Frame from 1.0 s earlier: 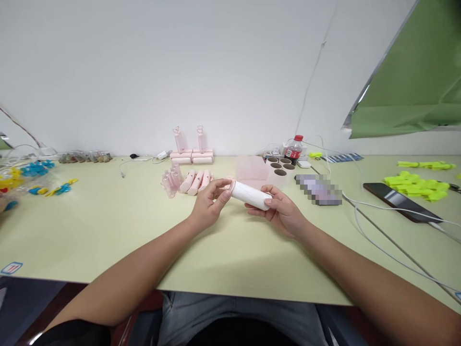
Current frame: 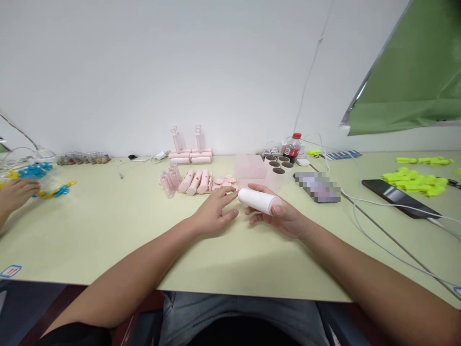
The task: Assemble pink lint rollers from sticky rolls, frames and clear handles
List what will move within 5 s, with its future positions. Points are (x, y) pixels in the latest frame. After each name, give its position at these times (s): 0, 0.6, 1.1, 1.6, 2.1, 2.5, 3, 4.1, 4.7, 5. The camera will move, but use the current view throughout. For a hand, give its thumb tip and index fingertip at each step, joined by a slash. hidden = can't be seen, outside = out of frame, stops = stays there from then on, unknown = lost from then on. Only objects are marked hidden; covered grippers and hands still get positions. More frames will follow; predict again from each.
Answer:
white sticky roll: (259, 201) (268, 195) (261, 198) (259, 199) (262, 195) (259, 200) (259, 207) hidden hidden hidden
pink roller frame: (204, 181) (204, 181) (204, 181) (205, 177) (219, 171) (242, 186) (258, 201) (251, 213) stops
left hand: (238, 212)/(244, 193) (221, 196)/(223, 194) (205, 189)/(199, 183) (205, 185)/(199, 186) (225, 195)/(221, 189) (237, 212)/(239, 203) (246, 217)/(246, 199) (261, 230)/(258, 209) (259, 226)/(256, 209) (258, 223)/(254, 209)
right hand: (272, 209)/(249, 187) (279, 201)/(261, 184) (266, 207)/(252, 187) (265, 207)/(251, 188) (281, 190)/(253, 185) (272, 181)/(243, 193) (269, 186)/(248, 191) (255, 201)/(236, 216) (258, 202)/(236, 227) (257, 202)/(237, 228)

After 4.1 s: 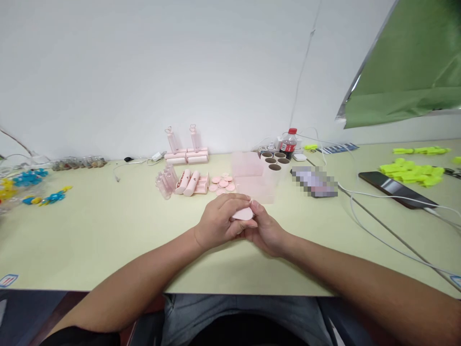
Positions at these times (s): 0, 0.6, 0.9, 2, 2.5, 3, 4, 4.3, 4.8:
white sticky roll: hidden hidden hidden hidden (245, 204) (256, 192) (236, 204) stops
pink roller frame: (243, 212) (243, 214) (243, 213) (241, 215) (236, 209) (247, 196) (232, 213) stops
left hand: (258, 229)/(254, 207) (255, 224)/(252, 208) (254, 222)/(250, 207) (247, 220)/(254, 211) (234, 200)/(233, 181) (184, 168)/(186, 169) (149, 184)/(151, 174) (161, 188)/(160, 180) (157, 189)/(157, 186)
right hand: (251, 199)/(233, 215) (254, 200)/(234, 226) (253, 200)/(234, 227) (247, 210)/(225, 216) (237, 218)/(236, 199) (251, 199)/(245, 195) (249, 210)/(240, 201) stops

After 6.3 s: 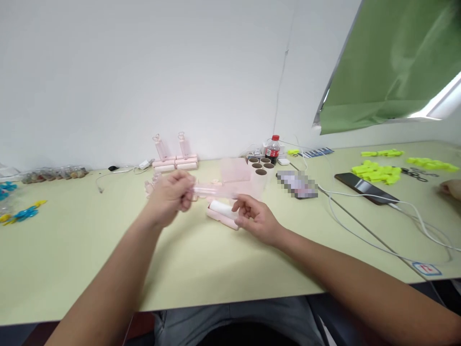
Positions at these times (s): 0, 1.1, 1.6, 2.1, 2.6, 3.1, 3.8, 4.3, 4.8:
white sticky roll: (224, 209) (224, 209) (224, 209) (224, 209) (224, 209) (224, 209) (224, 209) (224, 209) (225, 218)
pink roller frame: (222, 218) (222, 218) (222, 218) (222, 218) (222, 218) (222, 218) (222, 218) (222, 218) (227, 227)
clear pink handle: (207, 190) (233, 217) (232, 222) (229, 221) (232, 223) (232, 223) (231, 218) (247, 198) (252, 205)
left hand: (199, 182)/(188, 187) (230, 212)/(236, 204) (234, 227)/(226, 229) (232, 226)/(224, 227) (232, 230)/(223, 230) (235, 228)/(224, 229) (234, 224)/(226, 226) (228, 206)/(230, 201) (230, 230)/(224, 216)
right hand: (233, 220)/(230, 202) (231, 225)/(233, 225) (236, 230)/(229, 219) (235, 230)/(230, 219) (236, 229)/(233, 217) (237, 229)/(235, 217) (233, 225)/(234, 214) (244, 202)/(240, 198) (245, 205)/(244, 210)

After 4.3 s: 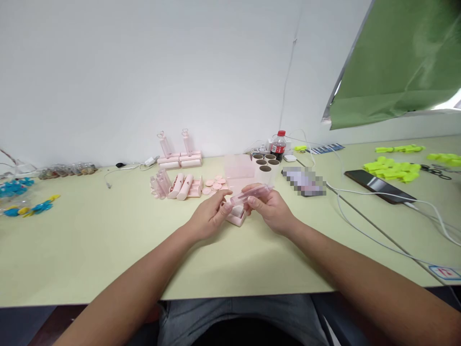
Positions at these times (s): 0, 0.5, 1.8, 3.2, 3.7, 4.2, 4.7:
white sticky roll: (236, 210) (227, 214) (213, 198) (221, 197) (222, 198) (219, 196) (252, 164)
pink roller frame: (234, 219) (230, 224) (221, 204) (228, 206) (229, 207) (226, 205) (256, 178)
clear pink handle: (250, 194) (255, 201) (239, 215) (239, 215) (239, 215) (238, 215) (265, 208)
left hand: (231, 202)/(233, 197) (233, 226)/(227, 212) (222, 194)/(219, 193) (230, 201)/(224, 193) (232, 202)/(224, 195) (229, 198)/(221, 195) (235, 209)/(236, 190)
right hand: (247, 198)/(243, 194) (247, 201)/(247, 206) (236, 215)/(234, 219) (237, 215)/(239, 221) (237, 214)/(241, 222) (234, 212)/(239, 220) (257, 198)/(255, 196)

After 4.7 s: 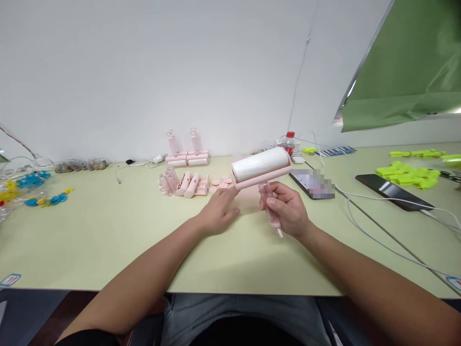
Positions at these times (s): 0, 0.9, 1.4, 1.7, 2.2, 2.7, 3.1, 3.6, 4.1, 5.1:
white sticky roll: (260, 163) (230, 187) (229, 188) (230, 188) (231, 188) (231, 188) (233, 186) (231, 186) (238, 209) (244, 211)
pink roller frame: (264, 178) (236, 196) (236, 195) (237, 195) (237, 196) (237, 195) (239, 194) (234, 191) (239, 202) (244, 201)
clear pink handle: (272, 209) (260, 223) (259, 221) (259, 221) (260, 222) (260, 221) (259, 220) (254, 210) (235, 185) (238, 174)
translucent pink roller cover: (249, 195) (215, 174) (221, 177) (222, 179) (224, 180) (228, 182) (232, 183) (230, 184) (241, 213) (244, 215)
left hand: (241, 209)/(242, 189) (208, 176)/(207, 173) (215, 184)/(214, 177) (216, 186)/(215, 178) (220, 187)/(218, 179) (219, 182)/(219, 181) (229, 191)/(228, 185) (230, 200)/(225, 184) (228, 193)/(229, 198) (243, 197)/(235, 181)
right hand: (264, 198)/(262, 196) (246, 213)/(246, 210) (245, 213)/(245, 211) (245, 212)/(245, 211) (246, 210)/(246, 211) (246, 208)/(247, 212) (246, 206)/(247, 211) (252, 193)/(257, 205) (247, 196)/(242, 197) (252, 191)/(247, 197)

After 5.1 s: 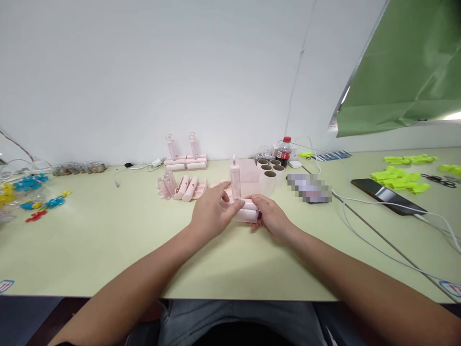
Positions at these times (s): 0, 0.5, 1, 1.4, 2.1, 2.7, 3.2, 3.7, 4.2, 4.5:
white sticky roll: (242, 215) (235, 210) (193, 183) (175, 171) stops
pink roller frame: (241, 205) (235, 199) (194, 176) (175, 166) stops
clear pink handle: (236, 179) (234, 176) (191, 160) (171, 152) stops
translucent pink roller cover: (241, 219) (235, 214) (193, 185) (175, 173) stops
left hand: (240, 201)/(233, 185) (239, 161)/(228, 166) unknown
right hand: (250, 195)/(245, 202) (253, 193)/(244, 195) (248, 199)/(244, 196) (246, 203)/(242, 200) (244, 204)/(241, 201) (240, 209)/(238, 207) (264, 188)/(265, 171) (270, 185)/(269, 175) (271, 184)/(268, 175) (273, 181)/(272, 180)

